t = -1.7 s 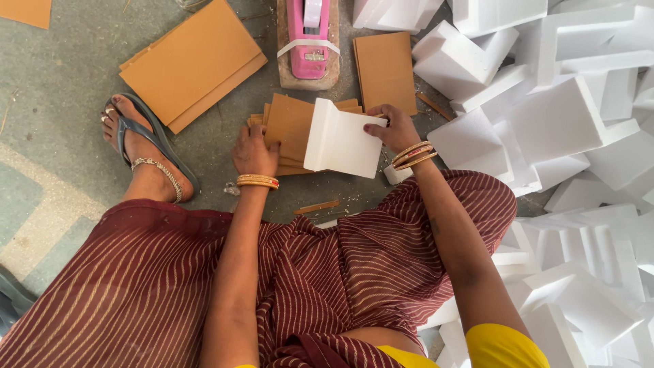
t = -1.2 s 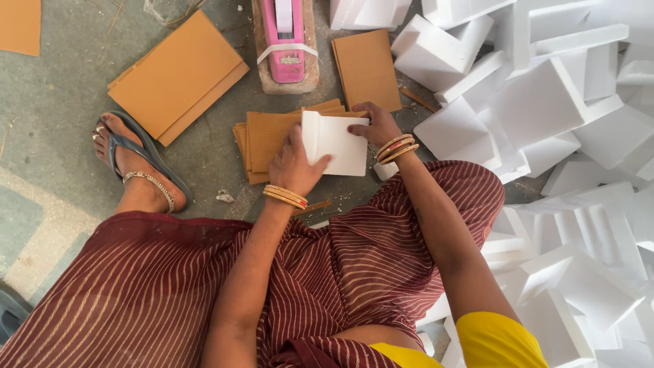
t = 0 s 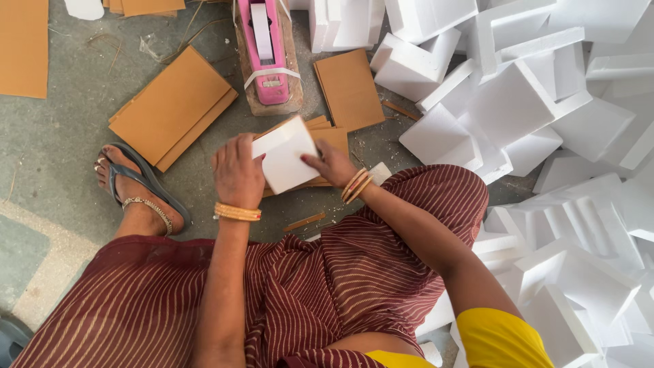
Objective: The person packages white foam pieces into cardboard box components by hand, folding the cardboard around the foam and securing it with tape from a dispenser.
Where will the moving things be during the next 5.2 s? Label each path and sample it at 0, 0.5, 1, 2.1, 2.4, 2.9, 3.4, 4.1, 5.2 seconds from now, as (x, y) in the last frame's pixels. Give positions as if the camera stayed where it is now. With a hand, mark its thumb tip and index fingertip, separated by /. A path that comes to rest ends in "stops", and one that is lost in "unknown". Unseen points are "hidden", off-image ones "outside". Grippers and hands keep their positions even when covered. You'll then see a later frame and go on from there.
white L-shaped foam piece: (283, 154) (295, 157) (294, 155) (276, 170) (299, 144) (297, 142) (288, 147) (285, 136) (290, 133)
long brown cardboard sheet: (274, 126) hidden hidden hidden hidden hidden (250, 126) (263, 132) hidden
small brown cardboard sheet: (349, 90) (348, 85) (350, 73) (302, 159) (294, 171) (295, 169) (294, 168) (298, 163) (293, 160)
left hand: (261, 155)/(249, 137) (272, 146)/(274, 126) (276, 142)/(277, 128) (290, 124)/(289, 127) (294, 161)/(283, 132) (283, 151)/(279, 134) (288, 158)/(240, 139) (293, 144)/(252, 136) (278, 142)/(266, 124)
right hand: (302, 158)/(311, 154) (335, 118)/(366, 79) (331, 108)/(370, 63) (304, 190)/(316, 151) (294, 180)/(304, 146) (307, 153)/(320, 122) (303, 146)/(309, 123) (296, 143)/(310, 114) (295, 139)/(304, 116)

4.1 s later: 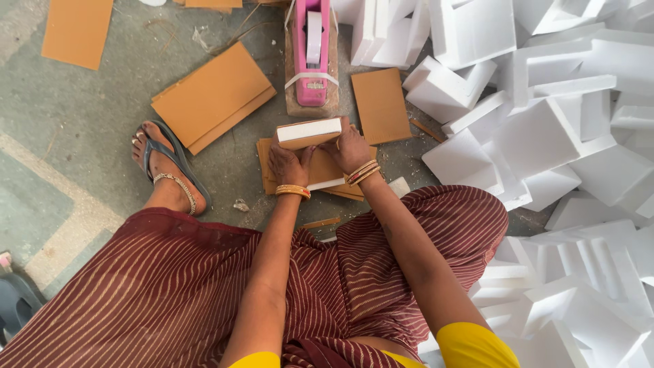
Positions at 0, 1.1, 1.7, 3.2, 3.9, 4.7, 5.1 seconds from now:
white L-shaped foam piece: (310, 138) (316, 135) (317, 132) (322, 141) (326, 152) (301, 134) (304, 130)
small brown cardboard sheet: (319, 164) (316, 161) (318, 156) (319, 162) (323, 169) (295, 146) (314, 160)
left hand: (315, 147)/(278, 133) (304, 141)/(296, 123) (305, 139)/(298, 118) (303, 148)/(306, 128) (306, 154)/(311, 137) (291, 164)/(270, 163) (340, 191)/(327, 190)
right hand: (319, 145)/(336, 120) (319, 141)/(331, 121) (317, 69)/(320, 79) (343, 115)/(348, 92) (326, 137)/(340, 98) (322, 153)/(338, 115) (318, 138)/(306, 111)

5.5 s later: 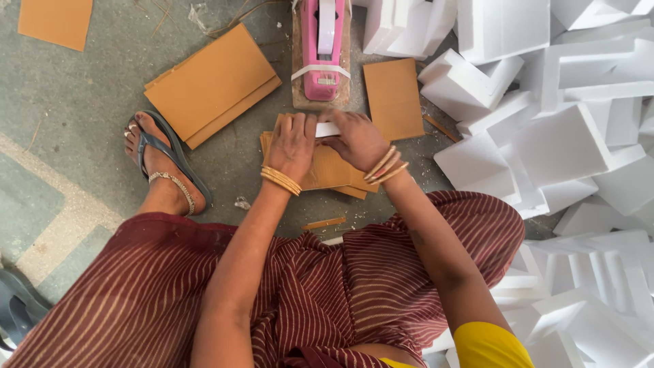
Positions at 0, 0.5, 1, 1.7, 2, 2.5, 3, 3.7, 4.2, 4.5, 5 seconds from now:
white L-shaped foam piece: (324, 132) (328, 132) (334, 125) (331, 134) (332, 135) (334, 142) (324, 160) (322, 134) (330, 136) (323, 125) (331, 121)
long brown cardboard sheet: hidden hidden hidden hidden hidden hidden (325, 146) (325, 120) hidden hidden hidden
small brown cardboard sheet: (325, 164) (328, 162) (323, 161) (329, 162) (330, 162) (333, 168) (327, 184) (323, 146) (328, 146) (326, 139) (331, 133)
left hand: (315, 139)/(314, 117) (317, 141)/(311, 121) (319, 138)/(314, 117) (318, 144)/(314, 122) (318, 144)/(316, 125) (319, 146)/(320, 128) (311, 165)/(302, 148) (313, 146)/(301, 105) (314, 146)/(300, 115) (311, 136)/(297, 110) (315, 134)/(306, 107)
right hand: (327, 140)/(323, 118) (327, 68)/(332, 74) (331, 143)/(331, 143) (350, 147)/(350, 115) (339, 101)/(347, 68) (336, 120)/(353, 73) (337, 130)/(349, 112) (338, 149)/(341, 123) (339, 65)/(341, 70) (334, 104)/(334, 105) (327, 139)/(324, 145)

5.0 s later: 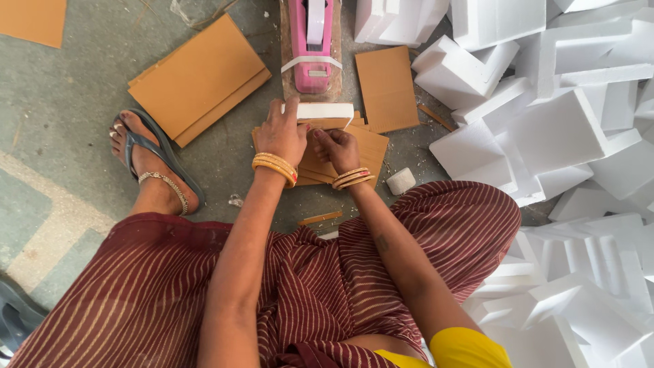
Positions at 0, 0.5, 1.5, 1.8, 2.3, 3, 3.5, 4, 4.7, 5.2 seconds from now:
white L-shaped foam piece: (322, 113) (318, 120) (323, 143) (331, 165) (326, 154) (328, 119) (350, 184) hidden hidden hidden
long brown cardboard sheet: hidden hidden (312, 130) (324, 148) (327, 135) (329, 144) (343, 198) hidden hidden hidden
white L-shaped foam piece: (558, 130) (558, 130) (558, 130) (558, 130) (558, 130) (558, 130) (558, 130) (558, 130) (573, 121) (572, 117)
left hand: (306, 127)/(295, 99) (305, 130)/(295, 106) (312, 149)/(308, 126) (316, 167)/(325, 151) (298, 158)/(306, 143) (336, 149)/(303, 100) (292, 129)/(284, 123) (295, 151)/(283, 134) (290, 158)/(272, 129) (289, 153)/(271, 128)
right hand: (319, 131)/(316, 138) (334, 141)/(343, 139) (320, 117)/(333, 72) (329, 137)/(356, 95) (346, 118)/(342, 117) (347, 133)/(343, 111) (356, 177)/(348, 155) outside (590, 120)/(632, 119) (556, 126)/(618, 115)

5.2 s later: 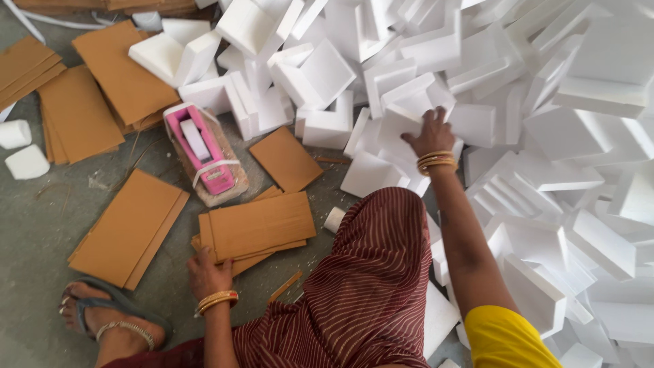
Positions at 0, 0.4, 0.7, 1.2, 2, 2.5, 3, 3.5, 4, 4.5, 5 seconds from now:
white L-shaped foam piece: (409, 128) (403, 101) (273, 189) (286, 232) (279, 228) (271, 241) (248, 240) (231, 243) (228, 248) (237, 255) (240, 255)
long brown cardboard sheet: (257, 225) (257, 225) (257, 225) (245, 239) (248, 243) (265, 217) (244, 208) (211, 238) (208, 247) (248, 277) (246, 275)
small brown cardboard sheet: (285, 160) (285, 160) (285, 160) (285, 160) (285, 160) (285, 160) (285, 160) (285, 160) (285, 160) (285, 160) (267, 169)
left hand: (231, 260)/(206, 248) (225, 252)/(206, 245) (228, 262)/(204, 255) (231, 254)/(207, 246) (248, 250)/(236, 248) (256, 252)/(240, 245) (229, 257)/(209, 248) (221, 262)/(199, 264) (218, 268)/(200, 275) (213, 249)/(202, 236) (215, 248)/(203, 234)
right hand: (403, 138)/(432, 113) (412, 133)/(429, 114) (278, 204)/(294, 190) (273, 281)/(285, 245) (268, 271)/(268, 231) (268, 274)/(261, 230) (271, 239)/(277, 202) (253, 259)/(246, 216) (256, 257)/(247, 222) (253, 242)/(260, 216) (268, 201)/(287, 158)

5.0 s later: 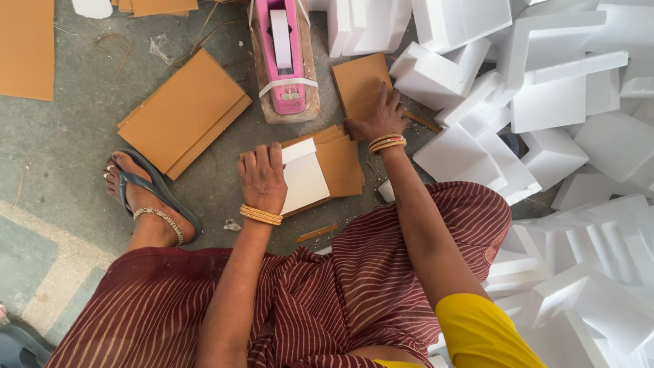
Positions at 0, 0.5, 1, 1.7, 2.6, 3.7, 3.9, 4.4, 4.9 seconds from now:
white L-shaped foam piece: (301, 176) (289, 190) (281, 189) (305, 157) (310, 161) (307, 157) (308, 154) (307, 159) (310, 142)
long brown cardboard sheet: (307, 206) (292, 214) hidden hidden hidden hidden hidden hidden hidden
small brown cardboard sheet: (364, 90) (306, 163) (294, 178) (300, 194) (301, 197) (300, 192) (301, 187) (298, 190) (299, 183)
left hand: (281, 162)/(275, 144) (285, 154)/(283, 139) (294, 158)/(291, 141) (296, 170)/(286, 147) (299, 170)/(292, 146) (290, 165)/(280, 146) (296, 164)/(282, 149) (296, 165)/(282, 150) (301, 152)/(288, 137)
right hand: (346, 124)/(386, 81) (303, 202)/(332, 153) (295, 213)/(317, 169) (299, 206)/(305, 164) (310, 166)/(316, 139) (309, 162)/(319, 137) (320, 160)/(321, 138) (296, 75)/(300, 85) (315, 166)/(315, 165)

